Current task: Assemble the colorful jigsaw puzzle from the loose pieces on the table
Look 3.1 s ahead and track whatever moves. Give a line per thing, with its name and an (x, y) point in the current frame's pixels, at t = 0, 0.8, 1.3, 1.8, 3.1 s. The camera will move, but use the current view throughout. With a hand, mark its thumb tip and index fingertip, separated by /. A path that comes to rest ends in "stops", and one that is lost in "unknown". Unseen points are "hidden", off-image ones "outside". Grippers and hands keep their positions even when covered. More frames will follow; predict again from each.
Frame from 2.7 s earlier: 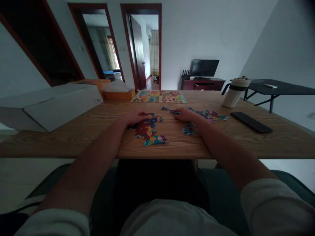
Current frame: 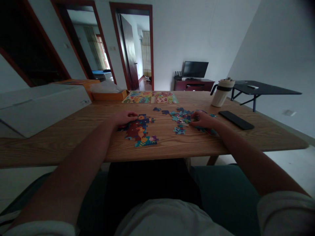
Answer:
green and yellow puzzle piece: (188, 119) (177, 113) (157, 127) (157, 125) hidden
left hand: (138, 119)/(138, 116) (139, 119)/(140, 118) (140, 121)/(141, 117) (140, 121)/(141, 117) (142, 125)/(142, 118)
right hand: (190, 123)/(192, 119) (174, 117)/(175, 113) (159, 128)/(160, 125) (158, 124)/(160, 121) (194, 115)/(196, 115)

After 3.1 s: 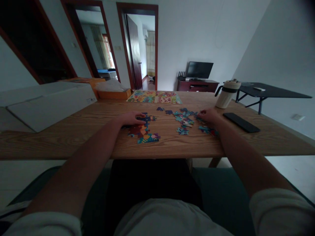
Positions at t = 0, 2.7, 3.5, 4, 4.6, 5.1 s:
light blue puzzle piece: hidden hidden (179, 119) (179, 119) (171, 120) (162, 125)
right hand: (197, 116)/(200, 115) (193, 119)/(193, 119) (198, 118)/(198, 116) (192, 125)/(188, 120) (175, 123)/(175, 123) (165, 128)/(159, 126)

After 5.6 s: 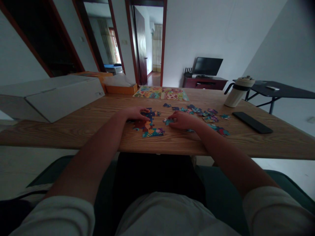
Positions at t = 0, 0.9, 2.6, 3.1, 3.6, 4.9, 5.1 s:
light blue puzzle piece: (168, 121) (170, 123) (170, 123) (170, 123) (170, 122) (157, 116) (158, 115)
blue and white puzzle piece: hidden hidden hidden (192, 121) (192, 121) (170, 120) (169, 121)
right hand: (170, 125)/(167, 121) (183, 109)/(180, 104) (186, 109)/(188, 107) (197, 123)/(193, 115) (198, 113)/(199, 105) (175, 124)/(168, 121) (174, 124)/(170, 119)

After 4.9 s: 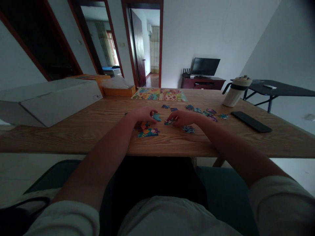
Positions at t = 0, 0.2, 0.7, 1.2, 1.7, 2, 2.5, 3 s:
light blue puzzle piece: (156, 117) (157, 117) (161, 120) (162, 121) (155, 118) (156, 118) (161, 118) (165, 119)
left hand: (156, 123)/(158, 113) (160, 123)/(161, 115) (165, 127)/(165, 123) (166, 128)/(164, 124) (153, 119)/(154, 113) (154, 122)/(158, 116) (161, 123)/(164, 115) (165, 119)/(166, 115)

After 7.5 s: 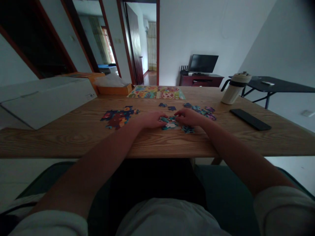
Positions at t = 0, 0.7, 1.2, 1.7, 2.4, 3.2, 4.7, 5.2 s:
large assembled puzzle section: (120, 118) (120, 118) (120, 118) (120, 118) (120, 118) (120, 118) (119, 120) (133, 123)
light blue puzzle piece: (165, 121) (165, 121) (165, 121) (160, 124) (158, 122) (157, 122) (154, 123) (154, 123)
teal puzzle piece: (173, 118) (173, 120) (172, 119) (165, 121) (164, 121) (163, 121) (161, 122) (161, 122)
left hand: (166, 125)/(168, 120) (167, 121)/(168, 113) (162, 120)/(164, 117) (158, 122)/(162, 116) (158, 127)/(160, 121) (159, 126)/(157, 122) (135, 134)/(137, 129) (149, 138)/(153, 136)
right hand: (176, 119)/(174, 117) (174, 120)/(171, 114) (176, 121)/(173, 115) (169, 123)/(163, 118) (167, 129)/(166, 125) (168, 128)/(166, 126) (166, 132)/(164, 127) (165, 132)/(165, 123)

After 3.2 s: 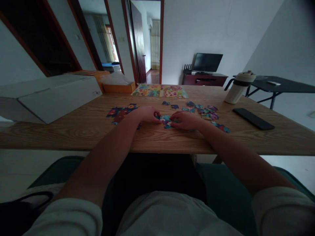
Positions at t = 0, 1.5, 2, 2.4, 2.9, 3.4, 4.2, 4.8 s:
large assembled puzzle section: (122, 114) (124, 116) (138, 119) (143, 118) stops
left hand: (162, 123)/(160, 119) (139, 130)/(140, 125) (152, 134)/(156, 132) (156, 134)/(160, 131) (152, 133)/(153, 130) (152, 133)/(152, 130) (152, 133)/(152, 130) (157, 138)/(159, 126)
right hand: (171, 125)/(169, 123) (169, 129)/(166, 123) (168, 128)/(167, 120) (169, 129)/(169, 122) (167, 130)/(167, 122) (159, 125)/(156, 116) (159, 124)/(157, 117) (165, 119)/(161, 116)

